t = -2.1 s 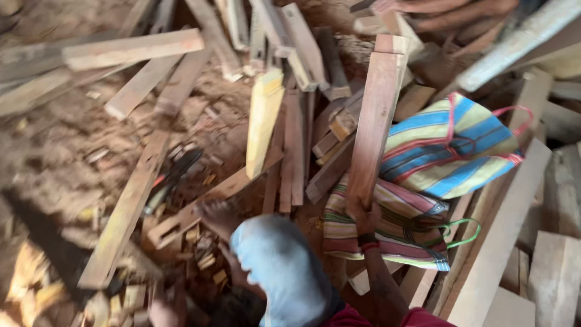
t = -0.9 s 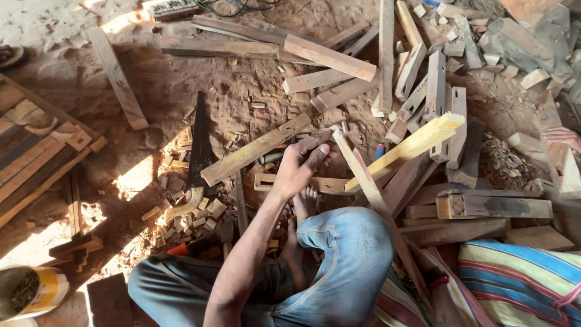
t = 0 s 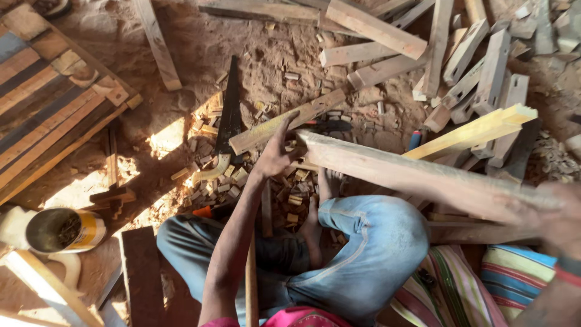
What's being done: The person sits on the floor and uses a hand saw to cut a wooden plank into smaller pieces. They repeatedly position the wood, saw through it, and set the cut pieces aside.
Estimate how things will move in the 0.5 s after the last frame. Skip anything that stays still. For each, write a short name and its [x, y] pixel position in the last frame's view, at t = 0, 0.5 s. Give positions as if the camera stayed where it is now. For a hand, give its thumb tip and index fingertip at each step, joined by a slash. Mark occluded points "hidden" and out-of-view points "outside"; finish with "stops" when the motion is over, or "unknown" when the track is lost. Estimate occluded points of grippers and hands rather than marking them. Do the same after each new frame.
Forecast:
wide wooden plank with tenon: [422, 180] [344, 126]
left hand: [303, 152]/[297, 112] [292, 134]/[300, 138]
right hand: [498, 196]/[512, 210] [354, 107]/[396, 101]

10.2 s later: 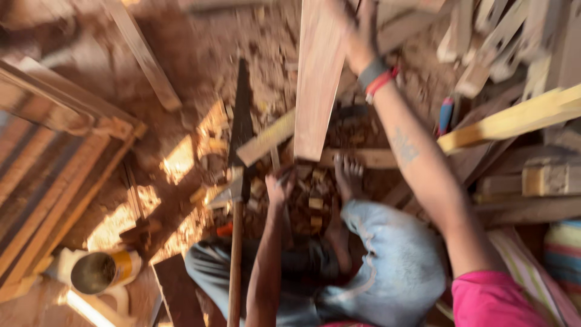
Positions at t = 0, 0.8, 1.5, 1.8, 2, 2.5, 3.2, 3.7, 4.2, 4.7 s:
wide wooden plank with tenon: [320, 73] [296, 83] [232, 167] [246, 162] [248, 156] [274, 132] [319, 52] [340, 57] [318, 62] [324, 65]
yellowish mortised wooden beam: [271, 137] [271, 137] [296, 121] [341, 135] [350, 144] stops
small pencil: hidden hidden [232, 250] [244, 242] [244, 239] [250, 200] [230, 218] [236, 222] [248, 206] [278, 161]
left hand: [294, 169]/[292, 162] [264, 168]/[261, 157] [238, 231]/[247, 238] [250, 223]/[257, 234] [251, 220]/[257, 226] [266, 192]/[268, 187] [242, 193]/[251, 190] [249, 199]/[258, 198] [256, 182]/[264, 179] [286, 146]/[288, 143]
right hand: [333, 8]/outside outside [284, 146]/[266, 123] [316, 134]/[314, 133] [329, 139]/[331, 137] [292, 127]/[278, 130] [316, 85]/[320, 66] [332, 92]/[339, 71] [319, 89]/[326, 71] [327, 87]/[331, 69]

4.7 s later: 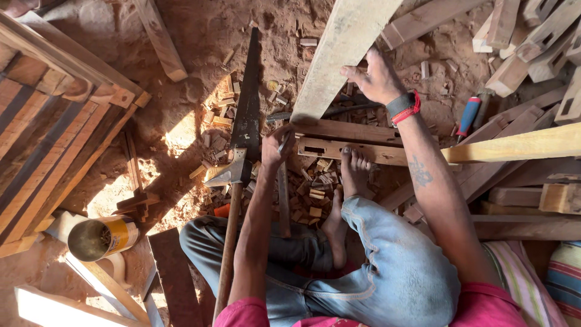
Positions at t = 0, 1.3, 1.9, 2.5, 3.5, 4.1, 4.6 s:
wide wooden plank with tenon: [343, 45] [338, 54] [344, 21] [334, 67] [344, 19] [335, 23] [326, 27]
hand saw: [247, 104] [247, 104] [247, 104] [247, 104] [247, 104] [244, 114] [201, 79]
left hand: [293, 129]/[296, 126] [291, 127]/[292, 124] [302, 174]/[292, 166] [306, 86]/[297, 80] [240, 144]/[225, 137] [252, 159]/[237, 136] [249, 152]/[230, 137]
right hand: [343, 71]/[350, 50] [342, 71]/[348, 49] [356, 47]/[354, 36] [357, 55]/[323, 78] outside outside outside

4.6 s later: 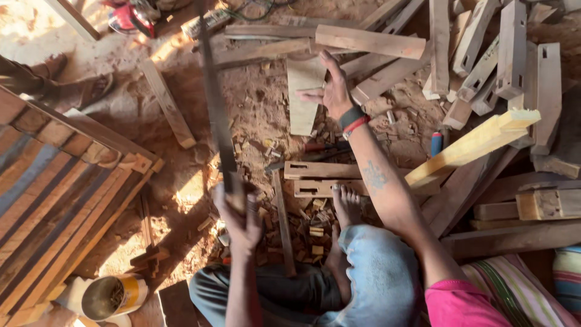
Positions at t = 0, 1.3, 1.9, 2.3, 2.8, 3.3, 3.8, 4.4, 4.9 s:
wide wooden plank with tenon: [305, 93] [297, 92] [304, 86] [305, 86] [300, 83] [305, 81] [302, 79] [279, 86] [307, 82]
hand saw: [218, 114] [307, 88] [314, 97] [315, 82] [314, 109] [323, 131] [320, 131] [288, 95] [313, 91]
left hand: [251, 195]/[235, 181] [311, 149]/[290, 124] [311, 168]/[289, 142] [313, 141]/[292, 111] [307, 167]/[292, 135] [306, 214]/[297, 183] [301, 239]/[290, 204] [290, 162]/[268, 137] [320, 159]/[303, 128]
right hand: [326, 55]/[324, 54] [319, 54]/[313, 58] [324, 47]/[319, 54] [326, 45]/[321, 50] [320, 41]/[311, 45] [329, 35]/[319, 44] [325, 34]/[315, 44] [286, 46]/[282, 48] [332, 38]/[320, 43]

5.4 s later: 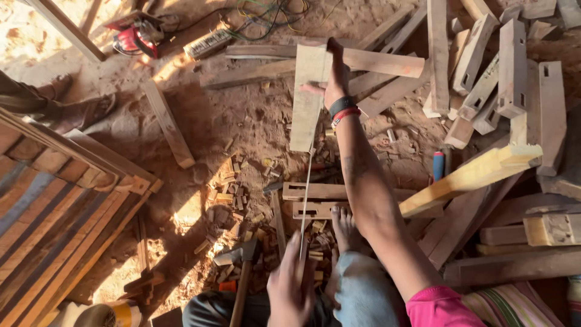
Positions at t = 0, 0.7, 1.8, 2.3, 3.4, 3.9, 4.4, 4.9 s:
wide wooden plank with tenon: [310, 95] [307, 96] [304, 96] [304, 97] [305, 96] [306, 96] [307, 76] [297, 75]
hand saw: [311, 154] [312, 133] [302, 149] [304, 152] [309, 139] [316, 101] [324, 68] [314, 63]
left hand: [308, 252]/[297, 222] [304, 226]/[294, 191] [300, 246]/[292, 214] [306, 253]/[291, 218] [304, 234]/[292, 196] [311, 183]/[303, 150] [316, 135]/[310, 96] [317, 115]/[303, 84]
right hand: [335, 41]/[318, 50] [330, 47]/[316, 56] [330, 45]/[317, 52] [330, 47]/[317, 57] [329, 44]/[316, 55] [331, 43]/[317, 54] [332, 45]/[317, 62] [326, 48]/[310, 60]

